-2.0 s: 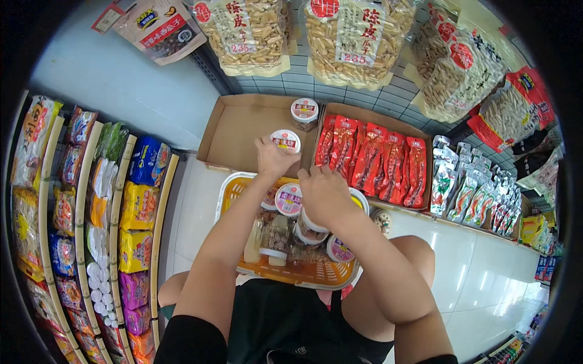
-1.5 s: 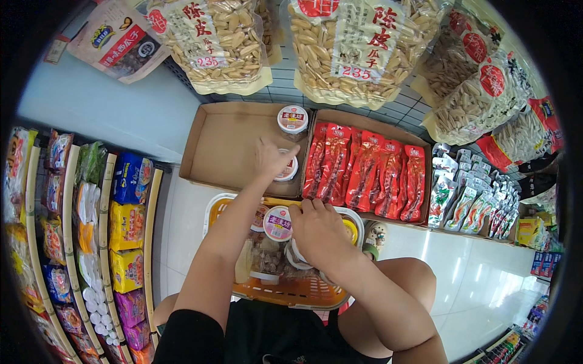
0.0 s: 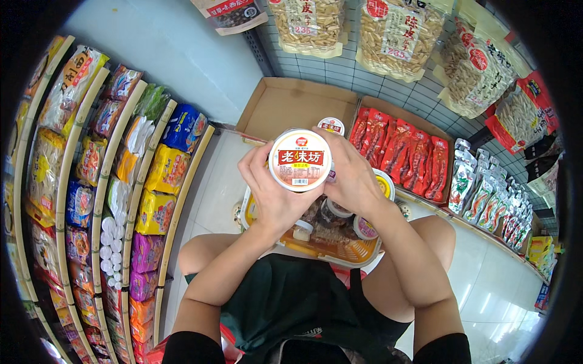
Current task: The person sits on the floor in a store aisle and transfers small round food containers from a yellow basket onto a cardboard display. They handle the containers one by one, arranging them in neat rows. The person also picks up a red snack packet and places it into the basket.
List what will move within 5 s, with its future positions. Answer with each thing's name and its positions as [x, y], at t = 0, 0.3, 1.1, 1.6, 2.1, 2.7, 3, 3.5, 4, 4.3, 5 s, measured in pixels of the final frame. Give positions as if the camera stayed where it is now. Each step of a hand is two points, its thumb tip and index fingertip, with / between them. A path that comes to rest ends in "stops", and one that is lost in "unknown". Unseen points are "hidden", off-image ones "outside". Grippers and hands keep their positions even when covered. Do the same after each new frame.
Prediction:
clear jar with red-label white lid: [300, 161] [297, 162] [324, 114] [333, 96] [334, 111] [343, 98] stops
clear jar with red-label white lid: [332, 128] [332, 128] [332, 128] [332, 128] [332, 128] [336, 118] stops
left hand: [318, 175]/[270, 144] [315, 175]/[268, 144] [338, 128]/[311, 105] [345, 106]/[317, 89] [340, 125]/[318, 105] [343, 133]/[323, 117] [339, 131]/[325, 119] [356, 204]/[348, 167] [360, 201]/[321, 168] [362, 199]/[315, 173] [363, 190]/[319, 163]
right hand: [320, 176]/[318, 130] [315, 176]/[315, 131] [329, 196]/[331, 182] [336, 197]/[335, 186] [338, 196]/[335, 183] [343, 187]/[342, 178] [363, 153]/[361, 148] [370, 164]/[361, 151] [355, 153]/[353, 157] [347, 153]/[345, 156] [349, 147]/[344, 146]

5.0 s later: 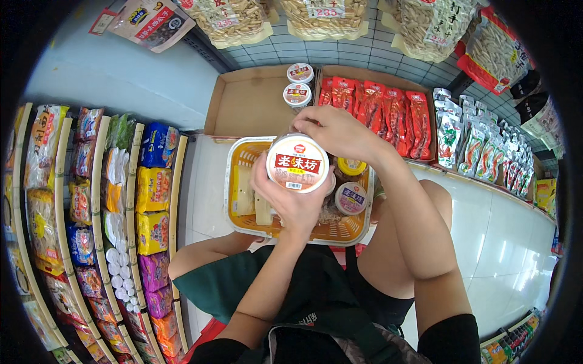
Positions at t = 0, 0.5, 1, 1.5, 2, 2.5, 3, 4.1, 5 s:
clear jar with red-label white lid: [298, 164] [272, 112] [293, 118] stops
clear jar with red-label white lid: [285, 201] [285, 201] [285, 201] [285, 201] [283, 197] [274, 168] [284, 163] [271, 153] [293, 88]
left hand: [328, 168]/[268, 154] [292, 116]/[258, 118] [310, 125]/[273, 121] [290, 132]/[276, 126] [299, 209]/[269, 201] [301, 177]/[247, 153] [317, 175]/[251, 141] [281, 149]/[233, 135] [306, 104]/[281, 74]
right hand: [300, 126]/[298, 126] [315, 98]/[316, 101] [313, 98]/[316, 96] [299, 115]/[303, 110] [291, 154]/[296, 146] [282, 127]/[283, 141] [294, 115]/[279, 131] [298, 137]/[290, 143] [321, 93]/[310, 86]

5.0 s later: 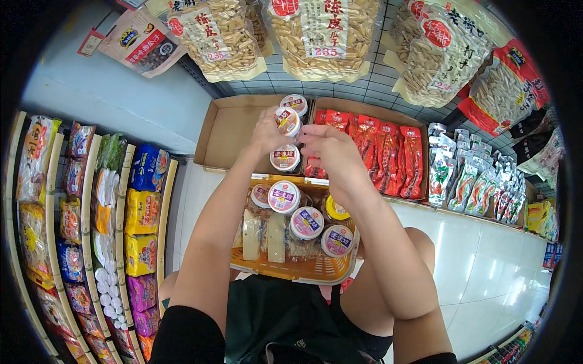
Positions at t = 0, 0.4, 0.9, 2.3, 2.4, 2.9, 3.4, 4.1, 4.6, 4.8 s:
clear jar with purple-label white lid: [307, 225] [307, 225] [307, 225] [307, 225] [307, 225] [307, 225] [303, 223] [252, 210] [248, 205] [249, 205]
left hand: [298, 141]/[275, 107] [292, 140]/[271, 107] [291, 139]/[265, 106] [249, 198]/[251, 183] [250, 197]/[253, 182] [250, 198]/[251, 187] [255, 216]/[252, 206] [252, 199]/[263, 189] [245, 200]/[249, 178] [244, 199]/[249, 179]
right hand: [314, 142]/[302, 131] [317, 141]/[311, 131] [314, 136]/[308, 130] [301, 212]/[306, 192] [296, 208]/[303, 185] [294, 213]/[307, 180] [309, 234]/[315, 197] [270, 227]/[260, 170] [266, 224]/[255, 165] [265, 224]/[254, 166]

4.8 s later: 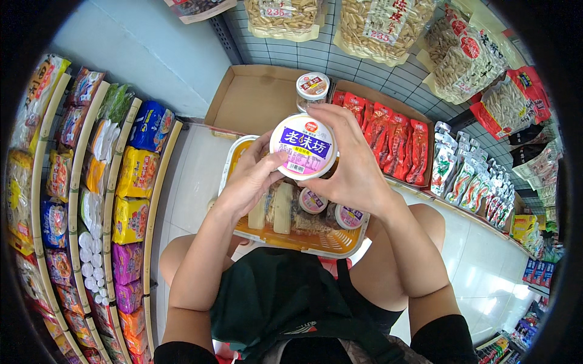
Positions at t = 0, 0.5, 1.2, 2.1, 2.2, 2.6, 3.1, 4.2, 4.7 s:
clear jar with purple-label white lid: [303, 147] [300, 146] [271, 104] [289, 89] stops
clear jar with purple-label white lid: [350, 215] [350, 215] [350, 215] [350, 215] [350, 215] [350, 215] [351, 211] [311, 165] [305, 155]
left hand: [287, 148]/[280, 136] [286, 144]/[282, 141] [266, 101]/[268, 108] [350, 117]/[352, 108] [359, 126]/[362, 115] [364, 178]/[370, 169] [351, 227]/[345, 193] [324, 179]/[292, 136] [318, 169]/[282, 129]
right hand: [307, 175]/[314, 112] [305, 172]/[309, 116] [307, 149]/[312, 127] [400, 100]/[404, 94] [410, 106]/[413, 102] [419, 118]/[415, 113] [409, 124]/[407, 117] [329, 140]/[323, 138] [322, 151]/[320, 139]

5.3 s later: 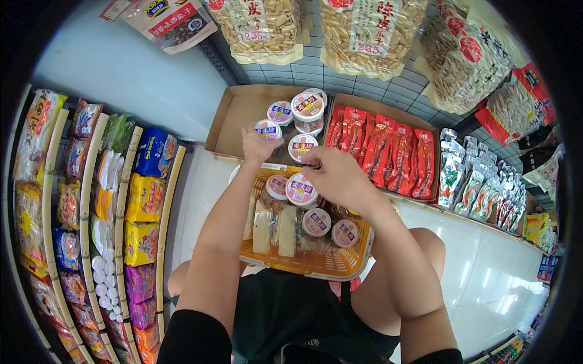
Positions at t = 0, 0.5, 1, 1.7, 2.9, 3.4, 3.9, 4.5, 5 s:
clear jar with purple-label white lid: [267, 132] [279, 123] stops
clear jar with purple-label white lid: [316, 223] [316, 223] [316, 223] [311, 217] [274, 199] [266, 177] [259, 134] [272, 141] [274, 142]
left hand: [282, 142]/[257, 123] [290, 135]/[268, 116] [287, 174]/[280, 165] [325, 228]/[304, 211] [296, 204]/[243, 178] [291, 187]/[242, 160] [275, 144]/[241, 128] [287, 147]/[257, 138] [283, 150]/[263, 132]
right hand: [306, 170]/[308, 163] [295, 168]/[299, 163] [303, 181]/[305, 175] [319, 196]/[322, 184] [307, 211]/[289, 167] [307, 197]/[293, 163] [309, 174]/[300, 164] [315, 164]/[310, 155] [315, 171]/[311, 163]

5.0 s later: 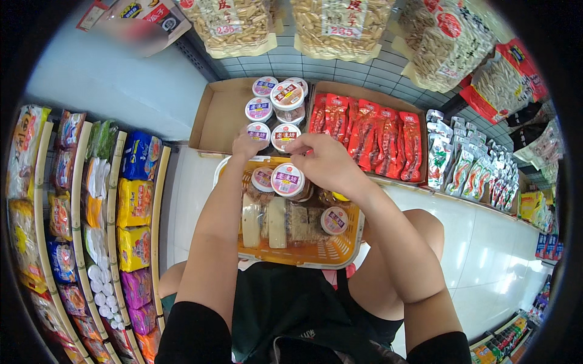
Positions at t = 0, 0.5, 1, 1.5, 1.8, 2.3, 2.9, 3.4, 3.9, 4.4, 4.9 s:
clear jar with purple-label white lid: [334, 220] [334, 220] [331, 220] [285, 192] [273, 190] [262, 193] [238, 139] [252, 97] stops
left hand: [266, 142]/[245, 126] [291, 173]/[284, 168] [335, 230]/[320, 205] [304, 209]/[266, 172] [297, 200]/[248, 169] [290, 197]/[239, 173] [268, 146]/[225, 134] [268, 108]/[237, 96] [273, 117]/[238, 92] [278, 193]/[264, 169] [275, 206]/[270, 189]
right hand: [296, 159]/[292, 152] [301, 163]/[295, 155] [300, 174]/[296, 166] [292, 173]/[289, 156] [285, 170]/[279, 155] [274, 169]/[267, 156] [284, 173]/[283, 158] [281, 172]/[285, 164] [284, 167]/[288, 160] [291, 168]/[292, 158] [291, 193]/[298, 154]

